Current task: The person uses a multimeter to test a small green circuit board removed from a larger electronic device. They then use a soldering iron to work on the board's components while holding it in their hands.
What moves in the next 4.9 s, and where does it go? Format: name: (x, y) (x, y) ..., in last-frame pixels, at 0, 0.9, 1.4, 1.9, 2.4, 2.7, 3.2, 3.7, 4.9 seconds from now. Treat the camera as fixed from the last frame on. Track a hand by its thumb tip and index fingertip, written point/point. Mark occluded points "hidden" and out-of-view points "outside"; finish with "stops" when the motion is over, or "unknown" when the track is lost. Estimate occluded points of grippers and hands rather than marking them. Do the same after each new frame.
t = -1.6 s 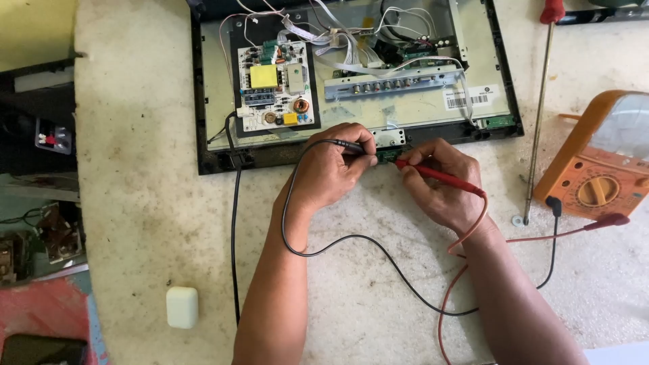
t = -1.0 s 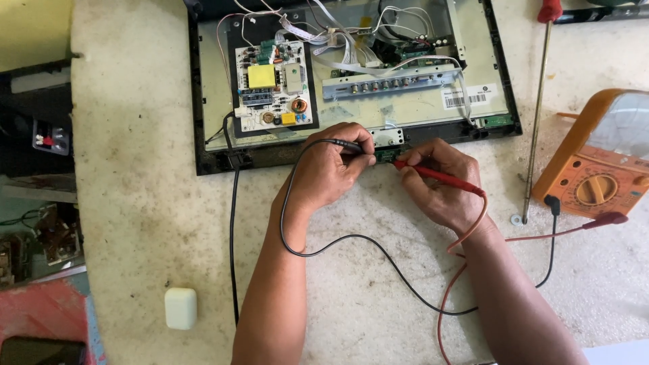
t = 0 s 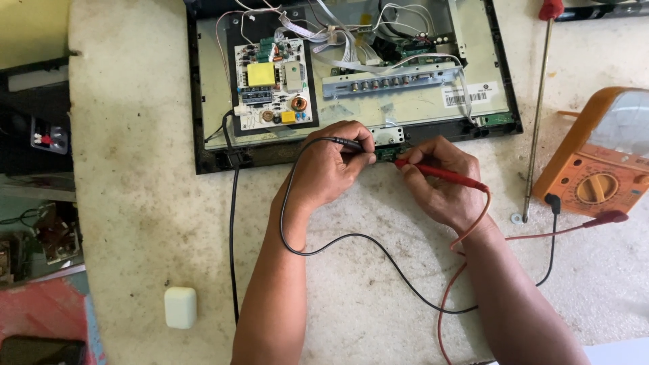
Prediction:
red multimeter probe: (440, 173) (438, 171) (438, 171) (438, 171) (440, 173) (440, 172) (439, 170) (438, 169) (433, 185)

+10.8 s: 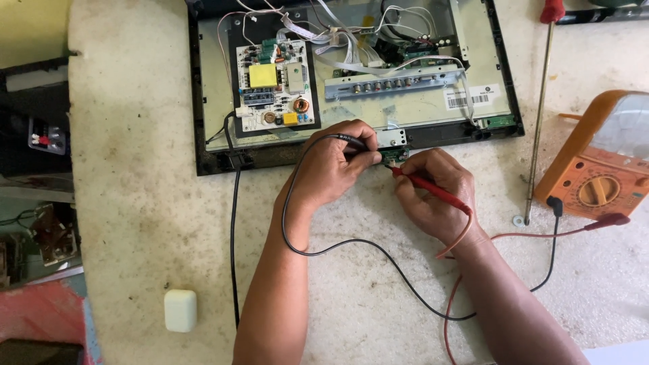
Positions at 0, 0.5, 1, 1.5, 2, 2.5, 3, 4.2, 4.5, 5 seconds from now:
small green circuit board: (387, 156) (387, 156) (387, 156) (387, 156) (387, 156) (387, 156) (387, 156) (374, 157) (370, 157) (392, 137)
black multimeter probe: (358, 143) (360, 137) (374, 121) (388, 127) (404, 128) (395, 123) (408, 127) (325, 148) (323, 145) (329, 142)
red multimeter probe: (432, 189) (433, 189) (432, 190) (431, 189) (431, 189) (431, 189) (430, 188) (435, 189) (425, 183) (491, 174)
left hand: (381, 156)/(379, 151) (383, 139)/(377, 138) (388, 133)/(386, 114) (397, 141)/(397, 120) (410, 144)/(410, 128) (403, 137)/(405, 117) (411, 139)/(413, 118) (334, 166)/(325, 165) (335, 163)/(326, 162) (358, 140)/(355, 128)
right hand: (404, 178)/(406, 174) (403, 178)/(406, 174) (400, 178)/(405, 174) (401, 178)/(405, 172) (402, 177)/(405, 172) (400, 179)/(404, 173) (402, 179)/(404, 171) (409, 168)/(413, 157) (406, 164)/(414, 154) (434, 141)/(438, 139)

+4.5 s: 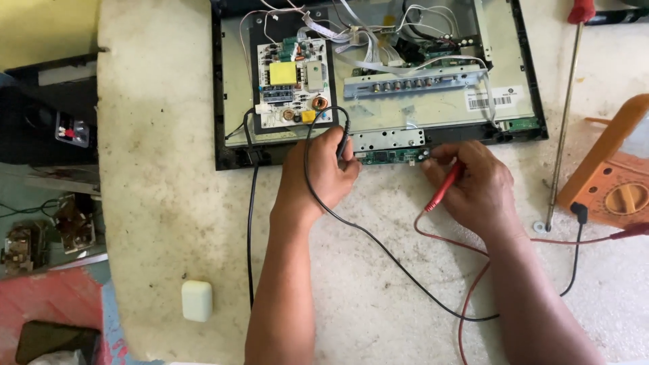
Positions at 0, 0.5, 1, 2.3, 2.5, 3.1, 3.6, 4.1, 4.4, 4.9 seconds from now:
small green circuit board: (391, 157) (419, 136) (436, 123) (433, 125) (435, 124) (439, 125) (447, 125) (451, 124) (451, 124) (445, 124)
black multimeter probe: (343, 144) (351, 141) stops
red multimeter probe: (445, 186) (515, 178) (510, 176) (507, 173) stops
left hand: (355, 162)/(346, 162) (381, 140)/(378, 128) (378, 144)/(384, 118) (379, 139)/(386, 122) stops
right hand: (426, 166)/(435, 156) (456, 143)/(460, 141) (455, 137)/(460, 122) (452, 139)/(455, 120) (453, 140)/(456, 121) (451, 142)/(454, 122) (451, 141)/(454, 120) (453, 139)/(454, 121) stops

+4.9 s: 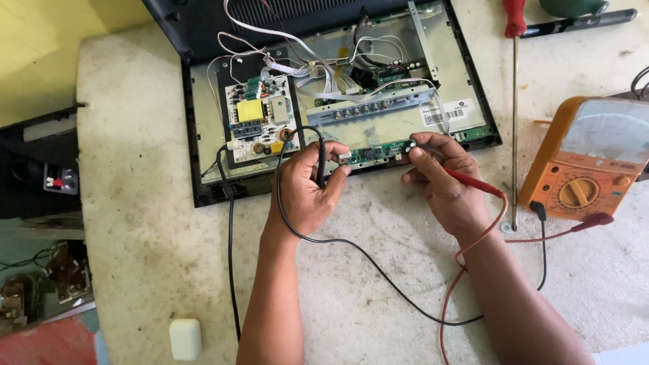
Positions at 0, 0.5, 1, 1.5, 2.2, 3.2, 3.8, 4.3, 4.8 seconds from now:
small green circuit board: (377, 153) (378, 153) (378, 153) (379, 153) (383, 213) (374, 203) (373, 204) (375, 196) (376, 197)
black multimeter probe: (320, 165) (323, 164) (323, 164) (323, 165) (338, 179) (353, 171) stops
red multimeter probe: (465, 178) (467, 179) (468, 179) (467, 179) (417, 209) (410, 207) (416, 205) (416, 209) (426, 198)
left hand: (343, 167)/(347, 152) (344, 166)/(348, 150) (345, 165)/(349, 150) (345, 167)/(349, 150) (358, 188)/(353, 179) (365, 183)/(361, 165) (361, 189)/(360, 178) (369, 185)/(364, 176) (376, 186)/(366, 176)
right hand: (416, 152)/(416, 140) (415, 152)/(416, 139) (415, 153)/(416, 139) (414, 152)/(415, 139) (381, 183)/(377, 173) (386, 184)/(379, 172) (388, 179)/(380, 171) (380, 190)/(381, 168) (382, 187)/(374, 165)

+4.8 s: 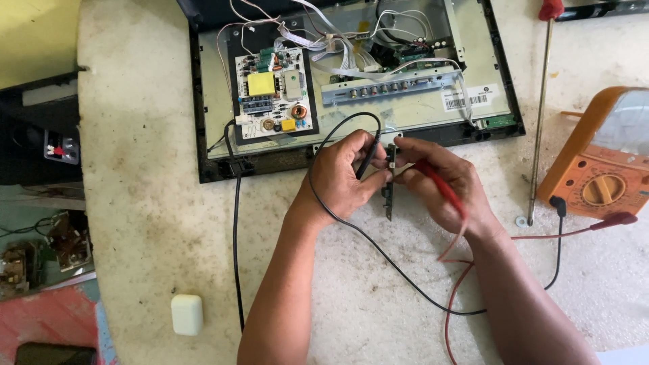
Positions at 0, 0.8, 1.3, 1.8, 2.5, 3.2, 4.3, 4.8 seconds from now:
small green circuit board: (390, 181) (401, 181) (380, 165) (382, 166) (385, 168) (429, 124) (395, 113) (393, 113)
black multimeter probe: (368, 158) (368, 160) (344, 163) (355, 162) (354, 167) (356, 98) (345, 99) (343, 106)
red multimeter probe: (442, 186) (480, 179) (439, 189) (424, 188) (436, 187) (517, 167) (483, 147) (486, 146)
left hand: (391, 171)/(381, 159) (392, 169)/(388, 158) (356, 174)/(358, 166) (358, 177)/(353, 170) (363, 182)/(358, 176) (372, 100)/(374, 112) (356, 96)/(364, 85) (354, 99)/(361, 84)
right hand: (397, 172)/(390, 148) (421, 161)/(419, 142) (408, 168)/(405, 159) (410, 164)/(409, 153) (417, 164)/(410, 152) (468, 118)/(475, 103) (423, 127)/(416, 117) (427, 126)/(420, 116)

